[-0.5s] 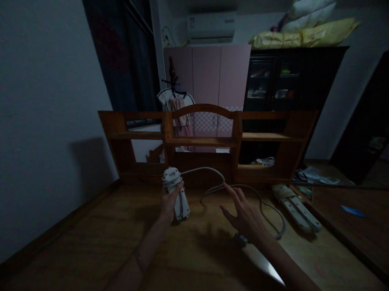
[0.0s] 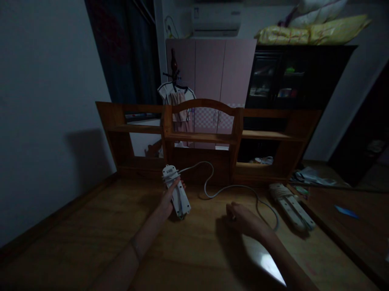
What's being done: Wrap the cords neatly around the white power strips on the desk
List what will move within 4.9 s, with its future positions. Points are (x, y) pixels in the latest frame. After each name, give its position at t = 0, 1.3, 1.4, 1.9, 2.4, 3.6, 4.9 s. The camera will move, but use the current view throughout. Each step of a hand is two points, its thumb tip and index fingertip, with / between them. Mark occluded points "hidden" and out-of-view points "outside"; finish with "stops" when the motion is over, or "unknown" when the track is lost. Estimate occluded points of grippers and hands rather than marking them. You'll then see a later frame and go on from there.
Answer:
white power strip with grey cord: (176, 192) (199, 212) (199, 213) (203, 211) (207, 211) (208, 206) (200, 193)
left hand: (180, 180)/(180, 179) (209, 198)/(209, 200) (210, 199)/(209, 199) (216, 214)/(211, 198) (217, 214)/(213, 198) (215, 213)/(210, 190) (190, 201)/(208, 185)
right hand: (231, 222)/(230, 219) (216, 205)/(217, 206) (216, 205)/(217, 205) (221, 201)/(218, 197) (222, 202)/(222, 202) (224, 193)/(220, 197) (218, 213)/(215, 209)

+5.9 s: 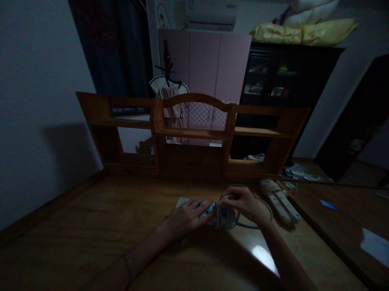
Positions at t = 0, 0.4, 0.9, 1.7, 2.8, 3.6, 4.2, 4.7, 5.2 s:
white power strip with grey cord: (208, 213) (208, 211) (213, 218) (213, 219) (197, 188) (121, 169) (192, 224) (194, 189) (194, 185)
left hand: (203, 218)/(218, 213) (199, 213)/(215, 205) (205, 222)/(222, 215) (207, 225)/(219, 220) (194, 198)/(189, 178) (139, 177)/(127, 158) (199, 223)/(198, 216) (200, 193)/(197, 181) (196, 195)/(193, 174)
right hand: (221, 202)/(223, 201) (230, 201)/(230, 198) (222, 198)/(225, 196) (221, 197)/(225, 196) (212, 196)/(211, 201) unknown

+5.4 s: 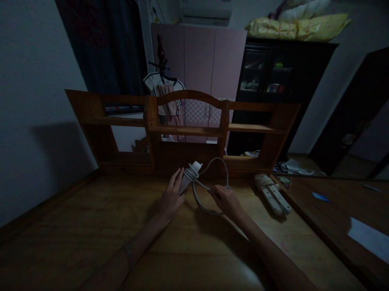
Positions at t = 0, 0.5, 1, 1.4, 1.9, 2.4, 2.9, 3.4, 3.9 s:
white power strip with grey cord: (187, 180) (192, 185) (193, 195) (202, 206) (203, 209) (209, 219) (195, 188) (177, 183) (188, 185)
left hand: (185, 188)/(184, 169) (180, 196)/(193, 176) (189, 199)/(205, 189) (198, 208)/(214, 201) (200, 212)/(213, 203) (202, 218)/(217, 216) (193, 197)/(191, 179) (185, 185)/(180, 177) (188, 194)/(184, 174)
right hand: (211, 193)/(212, 195) (207, 197)/(208, 197) (206, 206)/(209, 196) (221, 202)/(222, 191) (218, 202)/(221, 196) (217, 208)/(220, 200) (217, 186)/(212, 192) (210, 193)/(205, 188) (204, 205)/(196, 198)

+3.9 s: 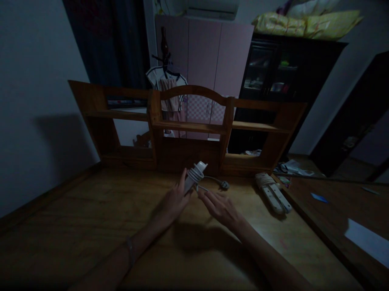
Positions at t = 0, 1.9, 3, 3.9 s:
white power strip with grey cord: (190, 180) (208, 198) (192, 189) (195, 189)
left hand: (190, 190)/(187, 170) (205, 207)/(207, 187) (198, 193)/(193, 184) (195, 197)/(191, 181)

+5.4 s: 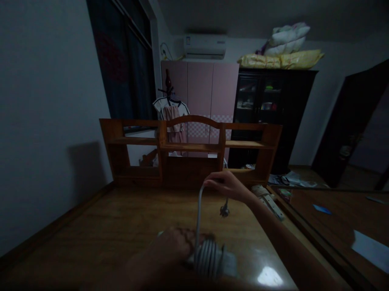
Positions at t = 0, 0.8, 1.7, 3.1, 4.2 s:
white power strip with grey cord: (198, 254) (191, 205) (191, 191) (198, 192) (198, 198)
left hand: (197, 258)/(202, 246) (194, 223)/(183, 194) (195, 187)/(192, 184) (199, 202)/(194, 186) (191, 199)/(195, 188)

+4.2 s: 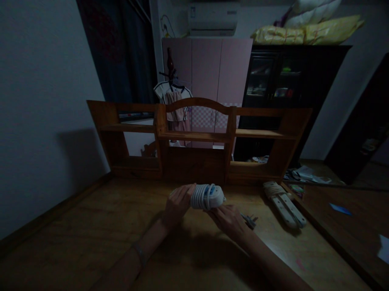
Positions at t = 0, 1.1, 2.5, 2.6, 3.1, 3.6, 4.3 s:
white power strip with grey cord: (201, 196) (204, 193) (184, 180) (185, 181) (199, 198) (217, 224) (212, 202)
left hand: (192, 198)/(197, 186) (198, 201)/(199, 184) (179, 191)/(179, 172) (181, 191)/(181, 173) (190, 202)/(201, 187) (209, 218)/(218, 207) (209, 212)/(207, 192)
right hand: (210, 212)/(210, 212) (216, 203)/(219, 205) (211, 207)/(211, 206) (209, 209)/(208, 208) (219, 204)/(216, 200) (224, 206)/(232, 204) (221, 198)/(219, 207)

